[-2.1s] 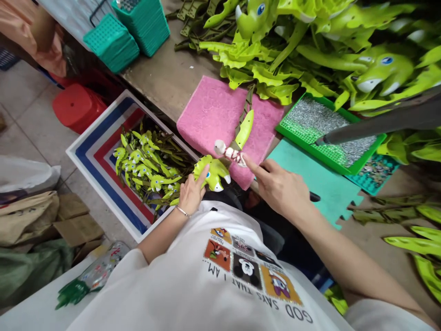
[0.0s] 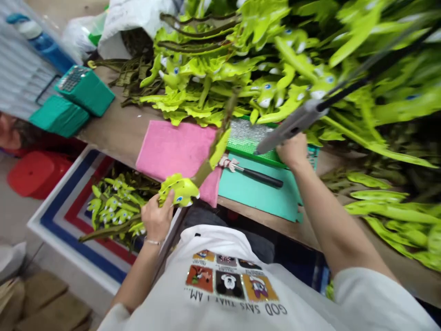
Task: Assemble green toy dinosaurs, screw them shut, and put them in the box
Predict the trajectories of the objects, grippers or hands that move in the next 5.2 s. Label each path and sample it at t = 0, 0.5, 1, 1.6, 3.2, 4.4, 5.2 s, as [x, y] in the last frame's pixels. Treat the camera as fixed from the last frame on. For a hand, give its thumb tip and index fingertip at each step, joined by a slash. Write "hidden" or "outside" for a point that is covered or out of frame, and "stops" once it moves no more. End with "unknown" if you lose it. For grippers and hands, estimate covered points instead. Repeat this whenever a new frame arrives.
assembled green dinosaur toy: [179, 191] [181, 190] [164, 179] [172, 178] hidden hidden hidden
green dinosaur half shell with olive limb: hidden hidden hidden hidden hidden [227, 15] [254, 196]
left hand: [170, 201]/[170, 192] [168, 202]/[171, 192] [176, 202]/[177, 200] [189, 193]/[185, 193] unknown

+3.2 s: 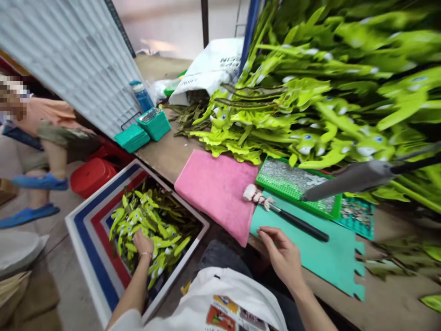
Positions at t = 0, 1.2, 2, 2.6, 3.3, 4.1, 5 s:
green dinosaur half shell with olive limb: hidden [283, 88] [296, 245] [301, 243] [304, 245] [290, 236] [298, 238]
small LED light module: hidden hidden hidden hidden hidden [283, 247] [304, 252]
right hand: [259, 232]/[256, 232] [399, 252]/[384, 242] [336, 248]/[351, 248] [329, 243]/[331, 242] [349, 229]/[367, 228] [304, 257]/[310, 252] [308, 265]/[312, 249]

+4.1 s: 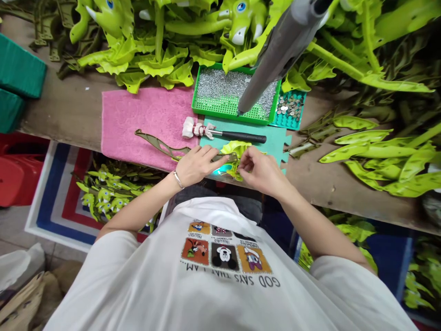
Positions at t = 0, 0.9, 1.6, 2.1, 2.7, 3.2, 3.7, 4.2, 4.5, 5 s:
small LED light module: [224, 170] [238, 167] [243, 173] [244, 173] [238, 172] [239, 175] [241, 174] [242, 183] [238, 176] [237, 172]
left hand: [215, 161]/[228, 157] [236, 169]/[230, 171] [230, 161]/[226, 167] [228, 164]/[225, 165] [223, 166]/[229, 166] [222, 170]/[230, 168] [218, 173]/[231, 170] [217, 174]/[230, 176] [217, 177]/[232, 178] [221, 181]/[231, 178]
right hand: [241, 170]/[243, 165] [242, 175]/[243, 162] [233, 170]/[238, 156] [236, 168]/[237, 160] [234, 167]/[234, 159] [234, 170]/[235, 161] [243, 180]/[238, 178] [239, 179]/[235, 176] [238, 181]/[241, 176] [243, 178]/[244, 176]

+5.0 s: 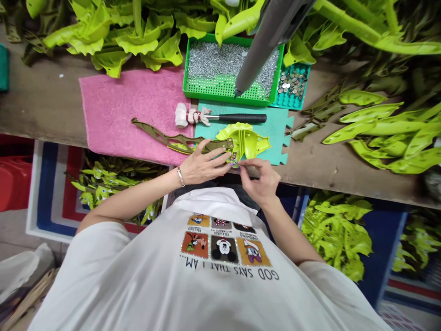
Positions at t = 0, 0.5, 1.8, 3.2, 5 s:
left hand: [220, 171]/[230, 167] [222, 170]/[232, 165] [224, 172]/[236, 164] [225, 170]/[234, 160] [260, 203]/[247, 150]
right hand: [242, 166]/[244, 164] [244, 163]/[245, 160] [243, 162]/[243, 163] [244, 161]/[252, 163] [335, 159]/[345, 155]

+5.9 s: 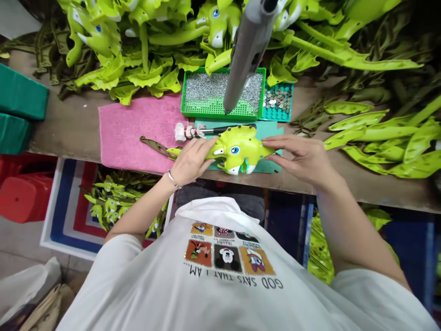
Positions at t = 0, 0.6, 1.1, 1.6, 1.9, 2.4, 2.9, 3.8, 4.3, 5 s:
green dinosaur half shell with olive limb: [214, 154] [215, 155] [215, 156] [214, 156] [215, 154] [214, 148] [233, 143] [218, 169] [221, 170] [218, 158]
green dinosaur half shell with blue eye: [239, 151] [236, 151] [235, 152] [234, 152] [235, 150] [229, 146] [244, 141] [239, 169] [236, 170] [232, 160]
left hand: [214, 159]/[217, 139] [211, 161]/[213, 144] [213, 161]/[214, 145] [213, 162]/[215, 149] [209, 157]/[213, 144] [214, 152]/[215, 140] [178, 145]/[182, 133] [211, 177]/[212, 155] [225, 174]/[221, 158] [228, 183]/[228, 140]
right hand: [267, 156]/[262, 147] [259, 155]/[254, 148] [258, 154]/[253, 148] [253, 151]/[251, 147] [255, 146]/[254, 146] [239, 156]/[240, 146] [195, 148]/[188, 138] [267, 145]/[266, 141] [263, 145]/[260, 149] [324, 111]/[309, 101]

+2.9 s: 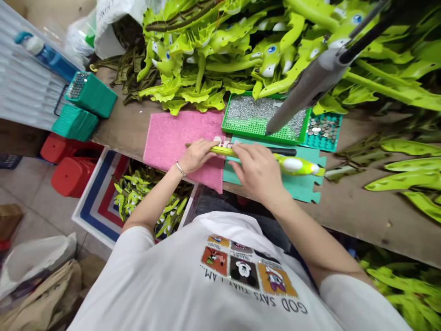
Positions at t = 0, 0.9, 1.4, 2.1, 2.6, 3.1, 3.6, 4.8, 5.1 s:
green dinosaur half shell with olive limb: [272, 164] [251, 186] [253, 187] [251, 175] [252, 176] [251, 176] [260, 177] [251, 154] [230, 155]
green dinosaur half shell with blue eye: [284, 164] [273, 190] [268, 190] [265, 179] [266, 179] [271, 178] [277, 180] [270, 162] [244, 162]
long olive plastic limb: hidden hidden hidden hidden outside outside [440, 211] [395, 178] [339, 184]
left hand: [215, 155]/[218, 145] [241, 192]/[245, 171] [256, 192]/[255, 175] [256, 202]/[266, 159] [255, 199]/[268, 159] [324, 229]/[341, 201] [278, 213]/[283, 167] [253, 195]/[232, 162] [241, 172]/[239, 160]
right hand: [233, 162]/[228, 151] [308, 171]/[307, 167] [303, 170]/[296, 174] [382, 146]/[361, 134] outside unknown

